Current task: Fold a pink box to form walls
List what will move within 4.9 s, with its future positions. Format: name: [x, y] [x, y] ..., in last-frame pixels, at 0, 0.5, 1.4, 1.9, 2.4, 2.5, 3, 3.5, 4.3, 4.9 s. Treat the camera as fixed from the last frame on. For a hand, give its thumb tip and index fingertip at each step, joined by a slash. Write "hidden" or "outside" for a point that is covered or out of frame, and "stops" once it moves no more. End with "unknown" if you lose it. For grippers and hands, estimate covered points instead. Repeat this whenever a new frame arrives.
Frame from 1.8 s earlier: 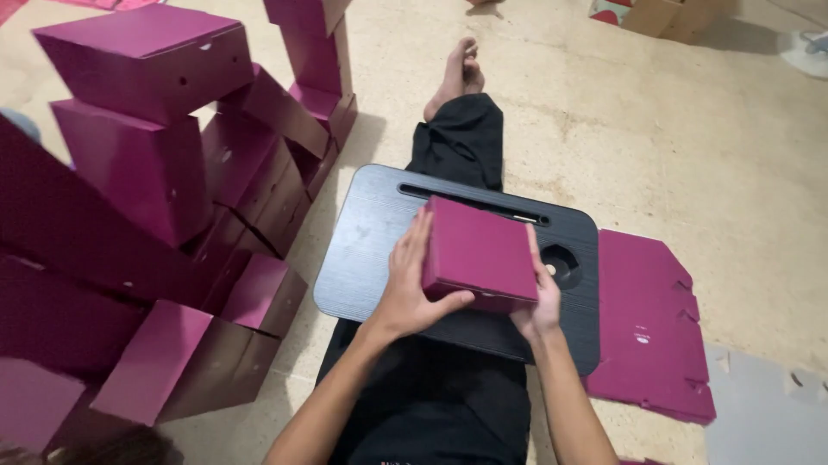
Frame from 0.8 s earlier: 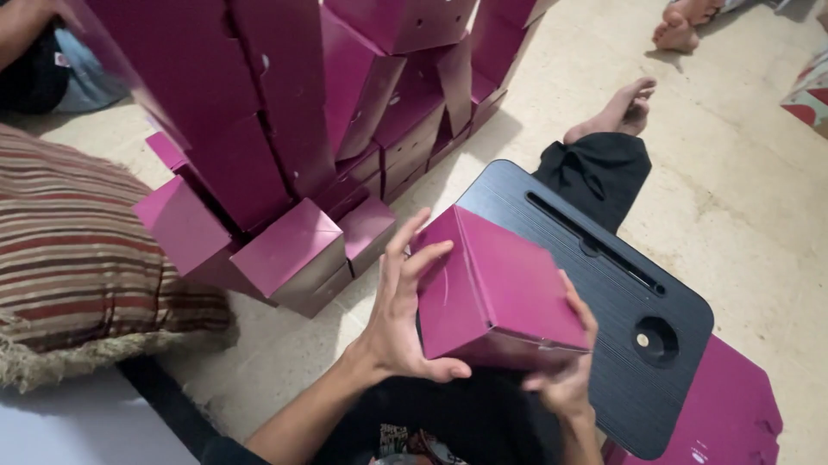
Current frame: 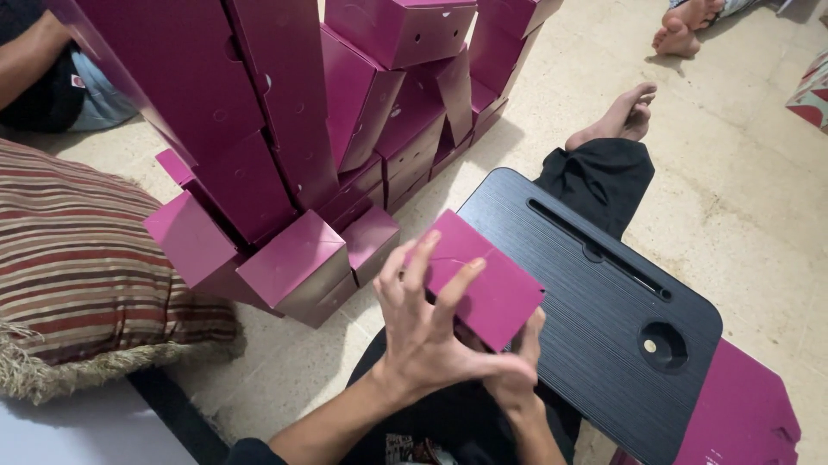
assembled pink box: [476, 284] [500, 305] [429, 198] [422, 193] [420, 194] [416, 198] [395, 208] [385, 212] stops
left hand: [531, 372]/[477, 260] [483, 367]/[476, 302] [412, 242]/[402, 200] [409, 255]/[401, 200] [406, 263]/[398, 208] [389, 262]/[386, 213] [323, 283]/[319, 264] [335, 290]/[333, 269] stops
right hand: [473, 330]/[516, 292] [508, 347]/[524, 307] [442, 241]/[481, 184] [399, 253]/[447, 179] [382, 257]/[431, 184] [379, 257]/[427, 187] [374, 260]/[414, 192] [370, 267]/[407, 198] [370, 262]/[407, 198] [377, 262]/[421, 197]

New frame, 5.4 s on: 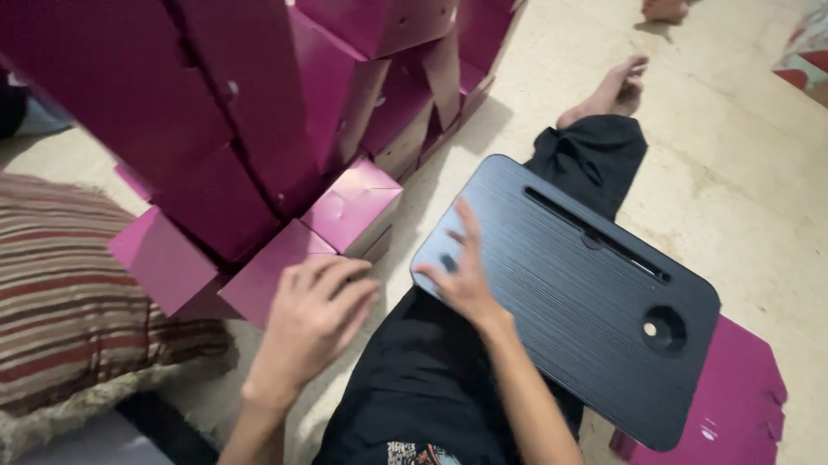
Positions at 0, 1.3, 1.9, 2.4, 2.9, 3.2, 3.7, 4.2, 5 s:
flat pink box blank with white inside: [732, 398] [732, 398] [732, 462] outside outside [578, 368] [580, 346] [561, 362] [538, 375]
left hand: [374, 298]/[373, 285] [535, 340]/[542, 299] [528, 345]/[541, 306] [524, 345]/[542, 318] [517, 285]/[527, 266] [428, 227]/[475, 241] [502, 221]/[505, 191] [547, 289]/[557, 251] [533, 305]/[540, 280]
right hand: [413, 268]/[458, 206] [613, 447]/[623, 442] outside outside outside [687, 394]/[661, 390] [516, 377]/[545, 338] [528, 338]/[532, 341] [507, 332]/[534, 300]

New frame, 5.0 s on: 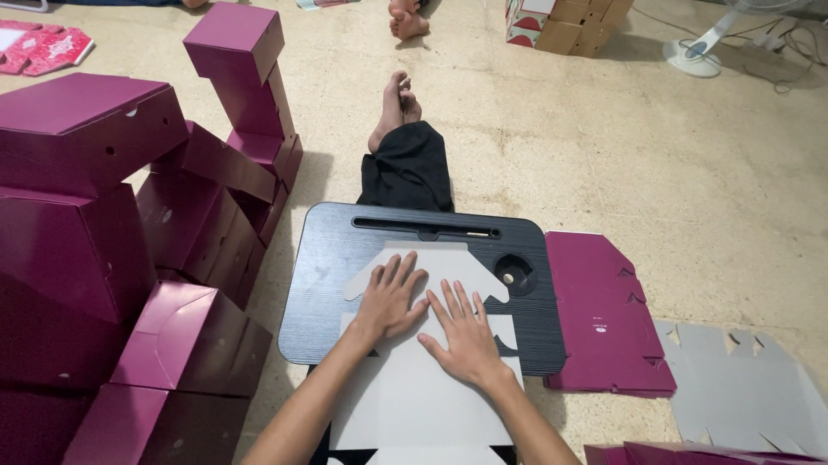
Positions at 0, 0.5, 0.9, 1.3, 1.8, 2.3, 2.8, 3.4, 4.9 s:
left hand: [427, 300]/[424, 275] [427, 302]/[425, 276] [428, 302]/[432, 270] [426, 305]/[431, 270] [427, 304]/[433, 268] [430, 301]/[435, 261] [431, 299]/[432, 261] [436, 292]/[425, 262] [433, 247]/[415, 241]
right hand: [416, 335]/[426, 295] [429, 276]/[431, 267] [436, 270]/[436, 245] [435, 273]/[433, 245] [435, 273]/[433, 245] [436, 278]/[429, 267] [452, 271]/[445, 260] [461, 273]/[456, 260] [454, 255]/[477, 235]

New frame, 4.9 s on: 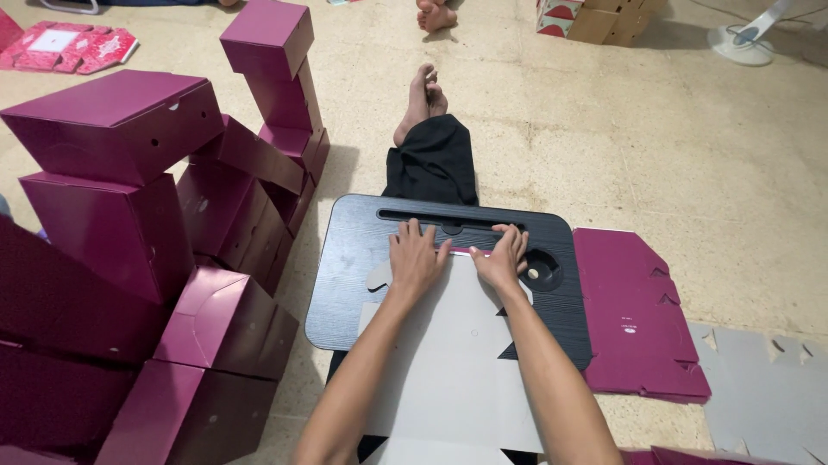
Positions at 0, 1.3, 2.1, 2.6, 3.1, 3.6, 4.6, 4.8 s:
flat pink box blank with white inside: [450, 355] [450, 366] [445, 366] stops
left hand: [450, 243]/[432, 236] [412, 246]/[403, 236] [434, 267]/[437, 264] [431, 264]/[436, 258] [475, 305]/[476, 280] [465, 297]/[469, 267] [463, 282]/[462, 258] [463, 281]/[462, 257]
right hand: [472, 251]/[496, 231] [488, 251]/[524, 224] [499, 251]/[516, 234] [492, 286]/[502, 270] [488, 273]/[501, 265] [492, 259]/[479, 254] [481, 247]/[493, 230] [480, 246]/[504, 223]

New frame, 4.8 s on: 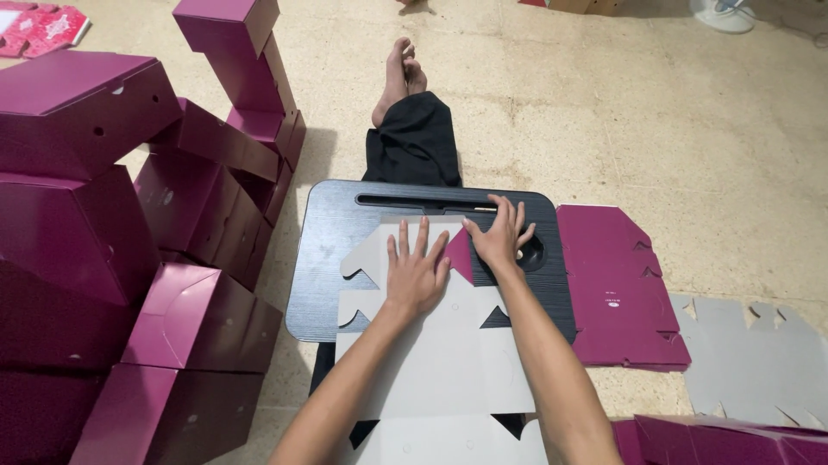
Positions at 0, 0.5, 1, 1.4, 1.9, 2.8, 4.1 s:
right hand: [465, 222]/[489, 198] [464, 243]/[485, 211] [462, 278]/[485, 230] [462, 223]/[491, 197] [464, 234]/[488, 200] [465, 283]/[484, 232] [466, 272]/[486, 236]

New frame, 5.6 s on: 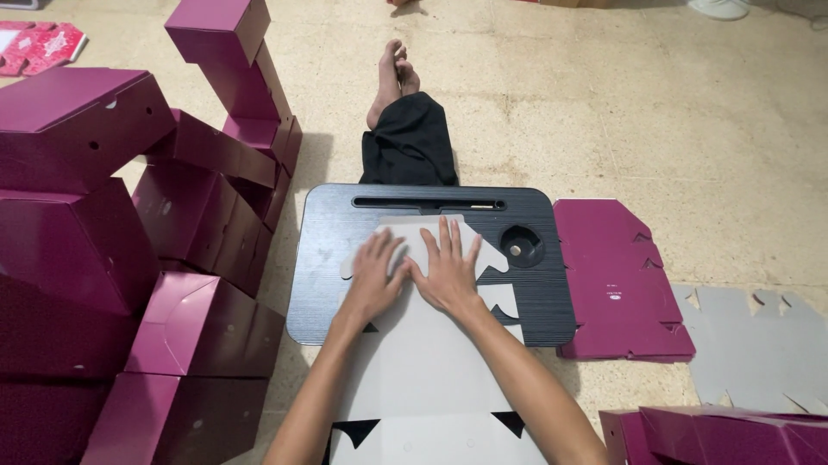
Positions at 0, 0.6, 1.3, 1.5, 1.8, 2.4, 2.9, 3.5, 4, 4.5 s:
left hand: [407, 263]/[401, 239] [373, 260]/[372, 249] [391, 268]/[399, 252] [391, 269]/[395, 247] [388, 267]/[391, 244] [376, 255]/[377, 239] [376, 247]/[377, 239] [376, 243]/[386, 235] [382, 242]/[385, 233] [382, 255]/[384, 234]
right hand: [408, 262]/[422, 232] [407, 254]/[422, 233] [409, 266]/[411, 237] [408, 269]/[401, 245] [405, 271]/[397, 251] [408, 270]/[401, 247] [407, 271]/[409, 264] stops

